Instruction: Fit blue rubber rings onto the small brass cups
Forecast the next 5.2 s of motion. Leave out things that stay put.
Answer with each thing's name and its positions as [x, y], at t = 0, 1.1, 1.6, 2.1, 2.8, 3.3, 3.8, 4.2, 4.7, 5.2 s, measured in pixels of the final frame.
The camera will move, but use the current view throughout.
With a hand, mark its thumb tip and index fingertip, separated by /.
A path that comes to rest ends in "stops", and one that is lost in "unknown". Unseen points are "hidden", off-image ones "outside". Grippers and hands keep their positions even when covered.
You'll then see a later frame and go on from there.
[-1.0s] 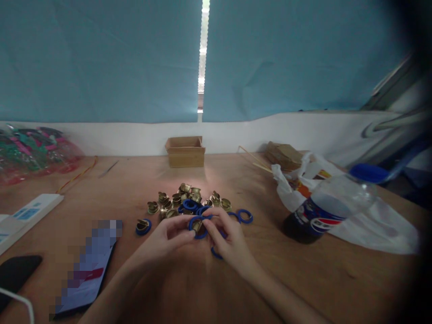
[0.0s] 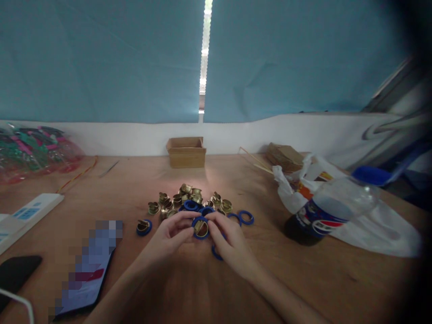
blue rubber ring: [200, 228] [201, 223] [202, 222] [202, 222] [197, 219] [187, 215] [194, 223] stops
small brass cup: [201, 229] [201, 224] [202, 221] [202, 222] [197, 222] [187, 213] [194, 221] [195, 221] stops
left hand: [198, 228]/[201, 215] [195, 221]/[199, 217] [201, 232]/[199, 216] [200, 230]/[198, 217] [198, 228]/[199, 208] [193, 221]/[190, 202] [201, 230]/[200, 210] [201, 230]/[201, 212] stops
right hand: [208, 222]/[202, 227] [206, 219]/[203, 220] [208, 222]/[208, 212] [210, 221]/[209, 211] [204, 225]/[203, 223] [245, 193]/[244, 193] [232, 228]/[229, 227] [230, 227]/[228, 230] [229, 226]/[227, 226] [229, 226]/[229, 222]

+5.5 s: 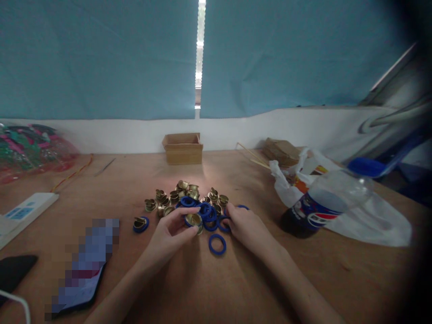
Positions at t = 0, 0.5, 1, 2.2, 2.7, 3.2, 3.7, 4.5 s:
blue rubber ring: [193, 221] [193, 220] [192, 222] [184, 226] [188, 224] [193, 222] [197, 228] [197, 229]
small brass cup: [194, 220] [193, 219] [192, 221] [184, 226] [189, 224] [194, 222] [198, 228] [198, 228]
left hand: [198, 227]/[200, 211] [197, 227]/[199, 211] [196, 228]/[200, 216] [196, 222]/[198, 229] [186, 211]/[199, 209] [189, 219]/[196, 210] [196, 232]/[198, 218] [198, 230]/[198, 218]
right hand: [228, 219]/[227, 215] [227, 216]/[226, 214] [217, 223]/[225, 229] [195, 230]/[198, 233] [203, 217]/[198, 232] [209, 219]/[201, 228] [205, 223]/[202, 228] [200, 235]/[203, 234]

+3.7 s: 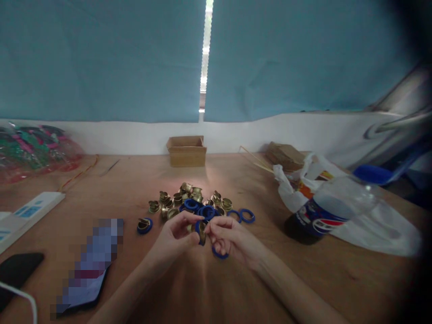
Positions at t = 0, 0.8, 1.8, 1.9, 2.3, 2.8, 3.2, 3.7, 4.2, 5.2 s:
blue rubber ring: [200, 231] [201, 233] [199, 231] [198, 231] [200, 229] [200, 230] [200, 228] [198, 226] [199, 223] [166, 236]
small brass cup: [202, 231] [203, 232] [198, 228] [197, 228] [199, 227] [200, 228] [199, 226] [198, 225] [199, 223] [166, 234]
left hand: [200, 235]/[201, 221] [202, 233]/[202, 221] [196, 225]/[199, 226] [197, 225]/[200, 226] [197, 225]/[198, 224] [196, 224]/[198, 224] [198, 227]/[197, 226] [191, 220]/[191, 216] [194, 223]/[189, 218] [173, 233]/[179, 231]
right hand: [209, 226]/[206, 231] [204, 238]/[207, 237] [201, 242]/[201, 250] [202, 242]/[200, 250] [204, 240]/[205, 250] [204, 240]/[209, 253] [205, 237]/[206, 250] [204, 232]/[207, 227] [198, 243]/[195, 241] [217, 214]/[215, 214]

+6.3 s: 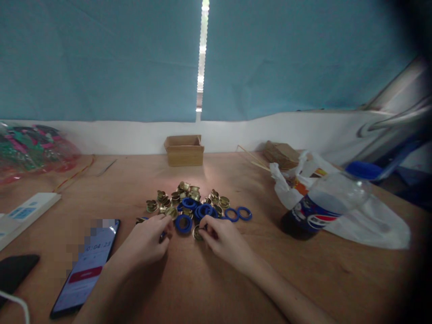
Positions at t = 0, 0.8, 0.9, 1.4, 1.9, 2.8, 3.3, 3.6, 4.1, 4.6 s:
small brass cup: [163, 236] hidden hidden hidden hidden [155, 239] stops
blue rubber ring: [184, 225] [183, 224] [184, 220] [184, 222] [183, 224] [196, 234] [199, 225] [199, 225] [198, 222] [202, 224]
small brass cup: [198, 233] [190, 253] [190, 253] [190, 253] [190, 247] [194, 235] [199, 225] [199, 224] [198, 220] [201, 223]
left hand: [165, 234]/[171, 233] [188, 227]/[188, 216] [188, 224]/[189, 210] [201, 256]/[200, 217] [195, 253]/[188, 248] [200, 247]/[197, 228] [198, 235]/[193, 211] [195, 225]/[192, 207] [194, 224]/[192, 205] [198, 226]/[197, 208]
right hand: [202, 231]/[201, 233] [208, 215]/[208, 220] [206, 214]/[207, 221] [202, 219]/[200, 219] [203, 218]/[201, 216] [197, 245]/[189, 221] [202, 234]/[194, 211] [201, 234]/[196, 208] [208, 216]/[206, 205] [209, 220]/[204, 210]

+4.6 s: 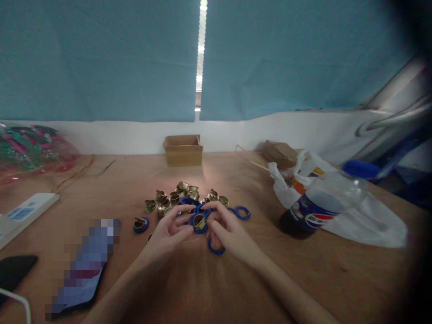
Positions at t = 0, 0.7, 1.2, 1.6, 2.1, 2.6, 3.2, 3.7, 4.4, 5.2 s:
blue rubber ring: [200, 223] [198, 222] [199, 221] [199, 227] [198, 218] [191, 215] [185, 211] stops
small brass cup: [199, 222] [198, 221] [199, 221] [199, 227] [198, 224] [191, 214] [184, 209] stops
left hand: [196, 226]/[195, 208] [194, 223]/[193, 208] [197, 230]/[194, 208] [195, 221]/[197, 208] [195, 218]/[198, 211] [191, 222]/[193, 206] [190, 218]/[187, 202] [192, 221]/[189, 205] stops
right hand: [207, 220]/[203, 209] [207, 220]/[203, 210] [207, 218]/[204, 208] [205, 218]/[202, 211] [207, 218]/[204, 215] [216, 210]/[213, 207] [204, 231]/[201, 230] [203, 231]/[205, 232] [203, 235]/[205, 243] [199, 239]/[201, 238]

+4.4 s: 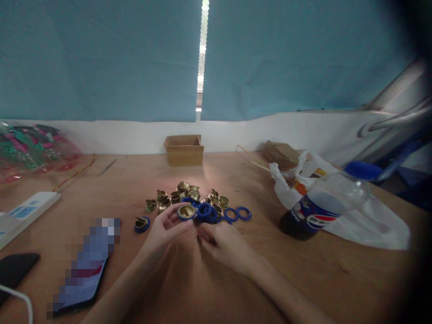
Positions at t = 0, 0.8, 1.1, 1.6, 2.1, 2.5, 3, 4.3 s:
right hand: [204, 235]/[206, 242] [200, 239]/[202, 238] [196, 242]/[204, 235] [193, 245]/[204, 235] [193, 244]/[203, 235] [192, 244]/[205, 234] [192, 246]/[204, 235] [203, 262]/[198, 251]

